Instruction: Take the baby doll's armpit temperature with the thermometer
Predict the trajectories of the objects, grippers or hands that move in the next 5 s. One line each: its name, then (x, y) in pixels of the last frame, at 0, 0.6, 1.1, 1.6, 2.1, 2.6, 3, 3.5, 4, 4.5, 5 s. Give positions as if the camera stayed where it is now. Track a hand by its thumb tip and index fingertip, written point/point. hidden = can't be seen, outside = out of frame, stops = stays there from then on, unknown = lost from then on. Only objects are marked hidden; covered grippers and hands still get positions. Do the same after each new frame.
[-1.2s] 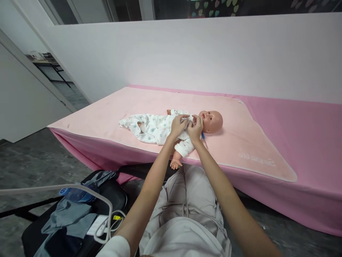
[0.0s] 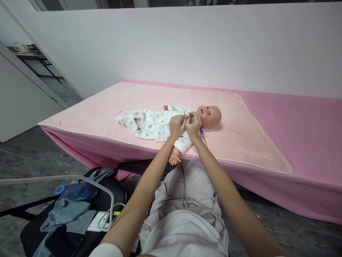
left hand: (186, 118)/(187, 117) (186, 118)/(187, 116) (177, 121)/(179, 121) (173, 122)/(175, 121) (174, 120)/(175, 120) (175, 120)/(178, 118) (176, 120)/(178, 120) (176, 119)/(179, 117) (176, 120)/(179, 119) (175, 121)/(176, 120) (163, 123)/(167, 123)
right hand: (184, 115)/(186, 111) (188, 115)/(187, 113) (190, 118)/(186, 115) (184, 117)/(182, 118) (177, 120)/(179, 115) (176, 121)/(178, 115) (177, 120)/(178, 115) (177, 120)/(178, 115) (180, 119)/(180, 122) (178, 119)/(179, 116) (180, 119)/(181, 121)

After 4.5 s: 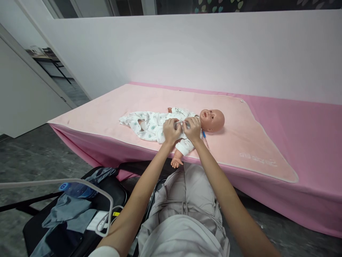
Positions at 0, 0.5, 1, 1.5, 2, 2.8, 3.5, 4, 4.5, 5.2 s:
glass thermometer with blue end: (205, 138) (205, 138) (205, 138) (205, 138) (205, 138) (205, 138) (205, 138) (204, 133) (205, 124) hidden
white patterned baby onesie: (160, 126) (167, 130) (166, 130) (167, 128) (168, 129) (169, 128) (169, 128) (169, 123) (167, 124) (168, 127)
left hand: (178, 123)/(179, 123) (166, 125)/(170, 126) (168, 129)/(168, 126) (166, 126)/(169, 125) (169, 128)/(170, 124) (170, 127)/(170, 125) (170, 127)/(170, 127) (186, 116)/(188, 114) (181, 106)/(180, 111) (182, 108)/(180, 114)
right hand: (181, 122)/(182, 119) (183, 122)/(183, 124) (183, 122)/(184, 124) (183, 122)/(184, 124) (183, 121)/(184, 124) (183, 122)/(184, 124) (198, 132)/(198, 129) (209, 146)/(207, 149) (219, 131)/(221, 134) (187, 111)/(186, 113)

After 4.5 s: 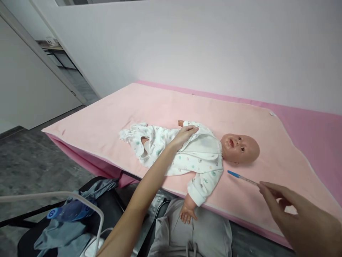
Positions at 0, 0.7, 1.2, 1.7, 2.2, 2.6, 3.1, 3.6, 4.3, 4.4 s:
right hand: (265, 190)/(264, 189) (206, 133)/(204, 133) (223, 152)/(219, 151) (259, 139)/(240, 138) stops

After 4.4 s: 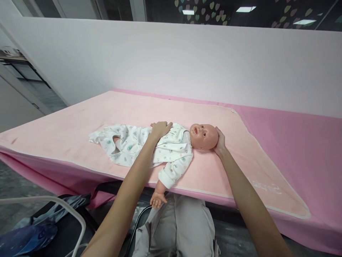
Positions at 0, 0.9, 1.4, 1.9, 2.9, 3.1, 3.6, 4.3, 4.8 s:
right hand: (217, 127)/(204, 128) (217, 126)/(204, 128) (219, 125)/(210, 125) (219, 125)/(213, 125) (218, 125)/(210, 126) (220, 125)/(212, 125) (218, 125)/(210, 125) (217, 125)/(205, 128) (216, 125)/(206, 128)

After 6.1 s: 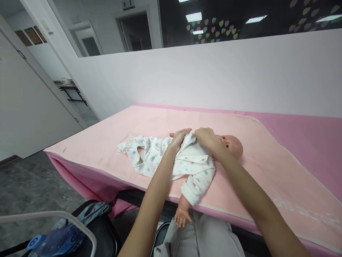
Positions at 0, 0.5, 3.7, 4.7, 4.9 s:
glass thermometer with blue end: hidden (213, 129) (202, 133) (198, 132) (196, 133)
left hand: (191, 131)/(192, 130) (201, 139)/(203, 136) (190, 133)/(190, 131) (187, 130)/(186, 130) (186, 129)/(185, 130)
right hand: (196, 137)/(201, 138) (230, 124)/(227, 128) (259, 149)/(254, 155) (213, 136)/(211, 136) (210, 137)/(210, 138)

